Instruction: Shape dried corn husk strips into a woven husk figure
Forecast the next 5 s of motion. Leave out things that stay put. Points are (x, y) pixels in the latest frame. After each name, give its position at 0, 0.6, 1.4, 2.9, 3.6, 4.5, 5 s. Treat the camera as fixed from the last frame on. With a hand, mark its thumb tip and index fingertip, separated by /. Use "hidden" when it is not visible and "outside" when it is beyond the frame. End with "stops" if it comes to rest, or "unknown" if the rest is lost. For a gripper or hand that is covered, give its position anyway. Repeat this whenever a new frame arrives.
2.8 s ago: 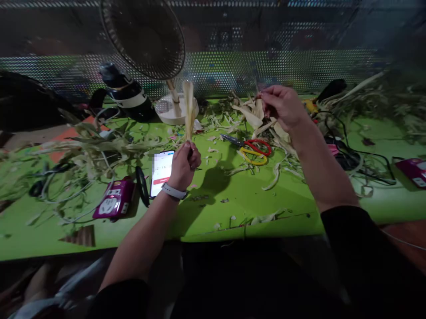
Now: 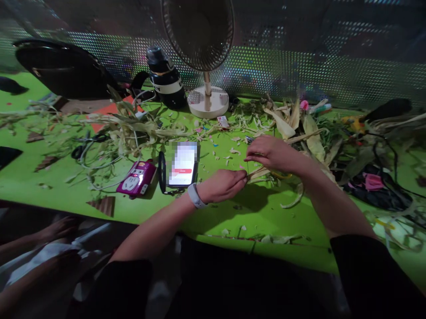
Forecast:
bundle of dried corn husk strips: (258, 173) (254, 135) (255, 131) hidden (246, 165) (254, 132) (234, 120)
left hand: (249, 181)/(244, 189) (235, 155)/(231, 165) (233, 157)/(225, 166) unknown
right hand: (244, 160)/(248, 160) (258, 148)/(249, 139) (241, 156)/(239, 153) (235, 158)/(235, 160) (240, 156)/(242, 159) (246, 159)/(233, 152) (235, 157)/(235, 161)

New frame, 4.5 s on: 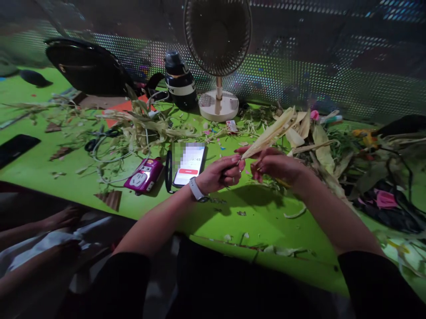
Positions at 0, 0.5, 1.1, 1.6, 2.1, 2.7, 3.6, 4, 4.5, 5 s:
bundle of dried corn husk strips: (265, 138) (245, 125) (269, 138) (253, 131) (267, 145) (246, 134) (248, 125) (285, 144) (252, 131) (238, 126)
left hand: (242, 160)/(240, 170) (239, 151)/(238, 159) (242, 171)/(240, 171) (239, 151)/(239, 167) (242, 160)/(235, 174) (239, 150)/(239, 161) (240, 153)/(240, 159) (248, 174)/(244, 174) (238, 152)/(238, 165) (237, 149)/(241, 157)
right hand: (254, 165)/(241, 157) (243, 162)/(242, 166) (247, 165)/(246, 165) (270, 153)/(259, 146) (247, 160)/(245, 155) (244, 158)/(249, 163) (244, 158)/(254, 168) (243, 163)/(249, 165) (254, 160)/(248, 156) (247, 157)/(250, 161)

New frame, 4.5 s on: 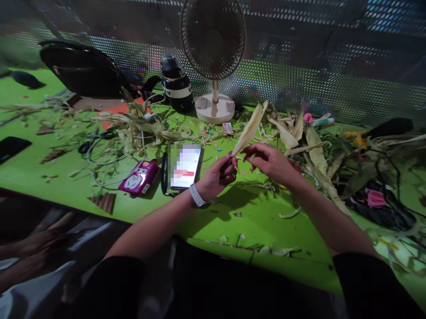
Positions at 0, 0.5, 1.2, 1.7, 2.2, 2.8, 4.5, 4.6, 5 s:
bundle of dried corn husk strips: (247, 133) (234, 128) (227, 131) (218, 142) (244, 135) (243, 147) (240, 159) stops
left hand: (233, 153)/(234, 166) (233, 151)/(237, 159) (231, 151)/(234, 157) (233, 154)/(234, 156) (242, 162)/(241, 155) (244, 171)/(243, 170) (246, 178)/(243, 178) stops
right hand: (249, 161)/(243, 158) (243, 158)/(245, 163) (231, 171)/(238, 167) (241, 155)/(244, 160) (245, 150)/(250, 156) (242, 156)/(250, 160) unknown

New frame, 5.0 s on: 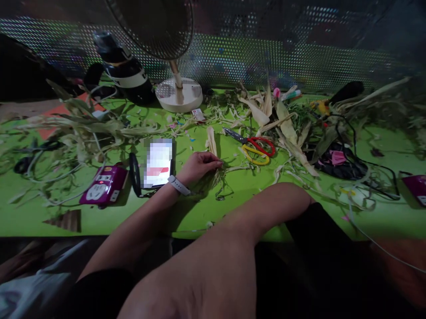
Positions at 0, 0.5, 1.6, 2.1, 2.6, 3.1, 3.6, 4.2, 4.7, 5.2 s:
bundle of dried corn husk strips: (212, 146) hidden (215, 147) (215, 145) (215, 146) (216, 145) (217, 143) (219, 142) (220, 140) (220, 143)

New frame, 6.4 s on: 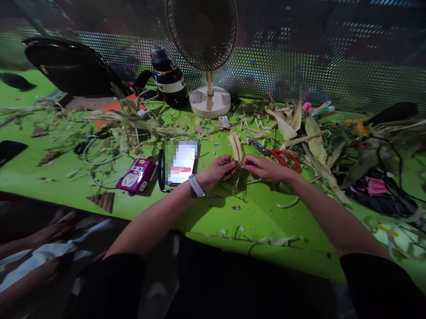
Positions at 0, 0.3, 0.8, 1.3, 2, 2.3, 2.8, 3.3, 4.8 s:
left hand: (241, 163)/(233, 167) (241, 159)/(234, 163) (247, 169)/(240, 173) (242, 163)/(243, 163) (242, 176)/(242, 171) (237, 171)/(241, 167) (236, 164)/(239, 162) (234, 160)/(233, 162) (245, 160)/(244, 169)
right hand: (243, 168)/(245, 170) (244, 165)/(246, 167) (246, 166)/(238, 158) (246, 164)/(245, 165) (246, 170)/(235, 166) (245, 166)/(237, 163) (241, 164)/(236, 165) (260, 155)/(258, 157) (249, 182)/(256, 184)

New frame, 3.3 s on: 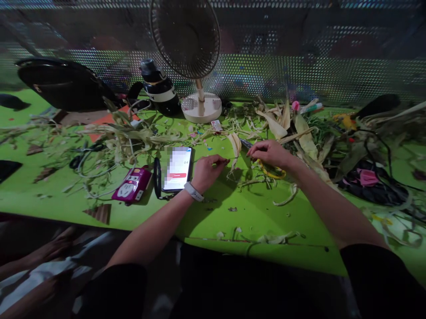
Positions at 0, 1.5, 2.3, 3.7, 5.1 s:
bundle of dried corn husk strips: (235, 149) (232, 156) (245, 149) (245, 137) (239, 137)
left hand: (228, 162)/(227, 164) (237, 162)/(237, 170) (236, 165)/(237, 175) (231, 157)/(233, 166) (228, 157)/(228, 156)
right hand: (252, 156)/(250, 158) (243, 183)/(249, 184) (243, 147)/(245, 161) (243, 147)/(245, 154) (247, 142)/(255, 143)

